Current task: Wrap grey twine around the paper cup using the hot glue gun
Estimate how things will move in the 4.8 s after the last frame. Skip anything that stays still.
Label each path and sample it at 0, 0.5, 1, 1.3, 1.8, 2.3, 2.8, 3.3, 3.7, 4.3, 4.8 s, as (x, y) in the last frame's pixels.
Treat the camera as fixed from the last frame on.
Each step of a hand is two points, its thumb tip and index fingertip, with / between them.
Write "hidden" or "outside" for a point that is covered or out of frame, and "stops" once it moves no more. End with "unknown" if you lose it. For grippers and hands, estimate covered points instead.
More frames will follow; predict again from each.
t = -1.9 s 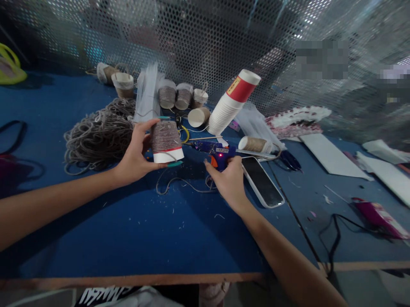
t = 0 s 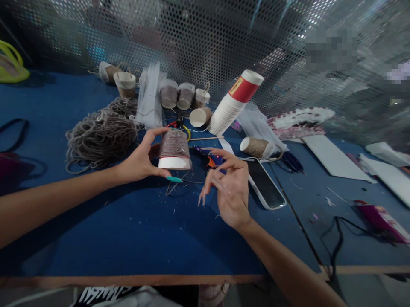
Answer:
twine-wrapped paper cup: (174, 149) (174, 150) (174, 149) (175, 155) (175, 155) (175, 156) (174, 155) (175, 155) (175, 153) (176, 154) (176, 166)
left hand: (173, 178)/(171, 131) (171, 177)/(170, 133) (171, 178)/(170, 131) (174, 181)/(175, 135) (175, 178)/(174, 136) (175, 174)/(175, 137) (174, 174)/(174, 136) (173, 180)/(173, 135) (169, 180)/(171, 132) (169, 180)/(171, 133) (172, 193)/(176, 145)
right hand: (215, 181)/(220, 172) (212, 180)/(207, 181) (231, 162)/(224, 168) (217, 178)/(206, 181) (225, 163)/(216, 171) (218, 170)/(209, 181) (228, 157)/(220, 175) (231, 156)/(223, 175) (229, 157)/(224, 175) (230, 158)/(226, 175) (182, 197)/(204, 153)

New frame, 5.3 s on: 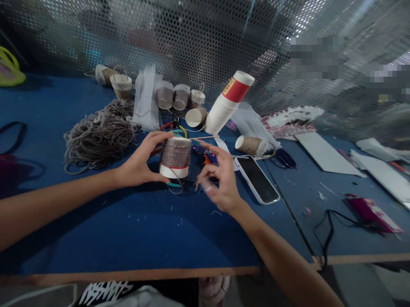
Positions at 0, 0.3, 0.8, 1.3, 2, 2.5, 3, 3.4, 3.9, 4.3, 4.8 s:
twine-wrapped paper cup: (176, 158) (172, 151) (166, 145) (166, 143) (165, 142) (166, 142) (166, 141) stops
blue hot glue gun: (207, 154) (209, 155) (219, 147) (213, 150) (211, 151) (211, 151) (214, 150) (216, 150) (219, 148) (222, 147) (219, 145)
left hand: (172, 182)/(173, 136) (171, 175)/(165, 130) (171, 167)/(160, 127) (170, 165)/(158, 125) (170, 165)/(157, 124) (170, 165)/(157, 126) (170, 164)/(156, 128) (170, 165)/(155, 128) (168, 163)/(153, 127) (168, 162)/(152, 126) (167, 162)/(153, 123)
right hand: (198, 177)/(208, 147) (200, 158)/(219, 159) (209, 158)/(222, 157) (204, 163)/(217, 160) (203, 164)/(215, 159) (206, 164)/(217, 161) (208, 164)/(217, 160) (210, 164)/(220, 160) (213, 162)/(223, 162) (215, 161)/(225, 160) (209, 158)/(224, 158)

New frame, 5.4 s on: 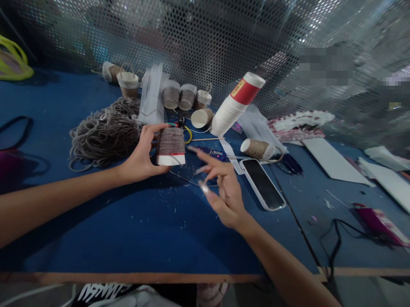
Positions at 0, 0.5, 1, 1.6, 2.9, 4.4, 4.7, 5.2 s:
twine-wrapped paper cup: (171, 147) (171, 148) (172, 149) (173, 150) (176, 149) (177, 156) (177, 157) (176, 159)
left hand: (171, 166)/(168, 128) (170, 168)/(170, 129) (171, 168)/(172, 130) (172, 169)/(172, 132) (173, 170)/(168, 134) (167, 175)/(173, 139) (168, 176)/(175, 139) (169, 176)/(178, 139)
right hand: (203, 183)/(206, 180) (199, 183)/(197, 186) (223, 164)/(218, 174) (214, 169)/(211, 183) (239, 170)/(220, 186) (219, 172)/(211, 194) (211, 176)/(205, 201) (206, 181)/(190, 197)

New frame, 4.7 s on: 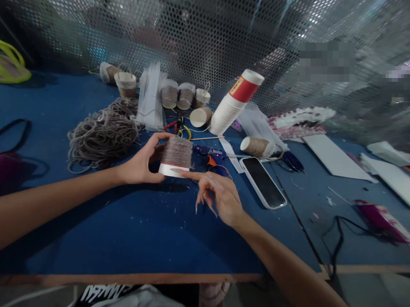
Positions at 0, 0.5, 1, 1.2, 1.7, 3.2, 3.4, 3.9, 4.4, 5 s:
twine-wrapped paper cup: (176, 157) (175, 159) (173, 160) (173, 160) (173, 160) (184, 164) (181, 158) (172, 139) (176, 151) (169, 142)
blue hot glue gun: (211, 155) (211, 155) (211, 155) (211, 155) (211, 155) (211, 155) (211, 155) (211, 155) (214, 155) (222, 152)
grey twine strand: (193, 180) (192, 179) (191, 179) (189, 180) (189, 181) (200, 184) (201, 184) (198, 182) (191, 188) (190, 183)
left hand: (167, 176)/(174, 139) (168, 176)/(176, 139) (169, 175)/(182, 140) (170, 175)/(182, 141) (174, 176)/(183, 139) (173, 175)/(184, 135) (172, 172)/(179, 130) (172, 160)/(160, 117) (170, 165)/(172, 128) (163, 158)/(165, 122)
right hand: (210, 176)/(205, 201) (205, 180)/(190, 196) (198, 184)/(177, 179) (196, 185)/(174, 181) (188, 196)/(184, 204) (184, 188)/(211, 155) (192, 189)/(200, 163) (229, 160)/(236, 161) (210, 162)/(217, 167) (210, 163)/(225, 160)

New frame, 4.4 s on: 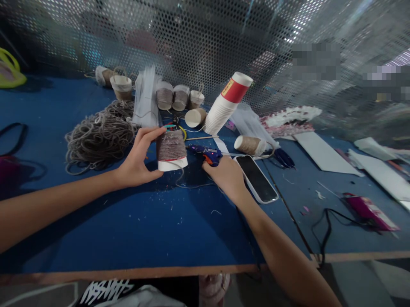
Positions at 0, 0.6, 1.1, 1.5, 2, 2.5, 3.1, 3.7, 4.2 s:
twine-wrapped paper cup: (172, 150) (165, 142) (165, 143) (165, 143) (165, 142) stops
blue hot glue gun: (208, 153) (214, 149) (211, 150) (211, 150) (213, 150) (216, 148) stops
grey twine strand: (186, 185) (186, 180) (185, 180) (185, 180) (186, 180) (188, 179) stops
left hand: (167, 164)/(167, 128) (159, 157)/(160, 122) (159, 158)/(162, 123) (159, 158)/(162, 123) (161, 158)/(161, 123) (162, 156)/(159, 123) stops
right hand: (205, 161)/(212, 165) (204, 161)/(218, 158) (205, 163)/(215, 157) (206, 164)/(215, 155) (208, 163)/(217, 157) (212, 163)/(221, 158) stops

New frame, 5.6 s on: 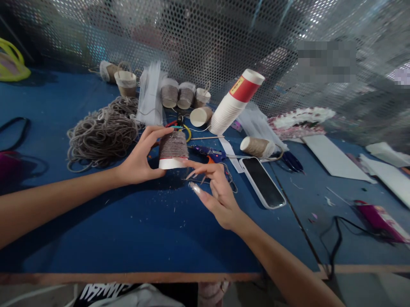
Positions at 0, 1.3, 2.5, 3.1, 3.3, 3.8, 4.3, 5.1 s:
grey twine strand: (190, 178) (194, 181) (193, 179) (189, 179) (190, 179) (194, 179) (197, 182) (201, 180)
left hand: (169, 166)/(175, 131) (169, 168)/(173, 128) (169, 171)/(179, 133) (168, 168)/(179, 134) (168, 168)/(180, 135) (171, 169)/(177, 131) (173, 173)/(174, 126) (172, 175)/(173, 134)
right hand: (195, 187)/(192, 176) (226, 176)/(215, 185) (216, 180)/(202, 189) (199, 185)/(194, 198) (204, 184)/(198, 198) (214, 183)/(191, 179) (233, 173)/(212, 197) (218, 185)/(212, 184)

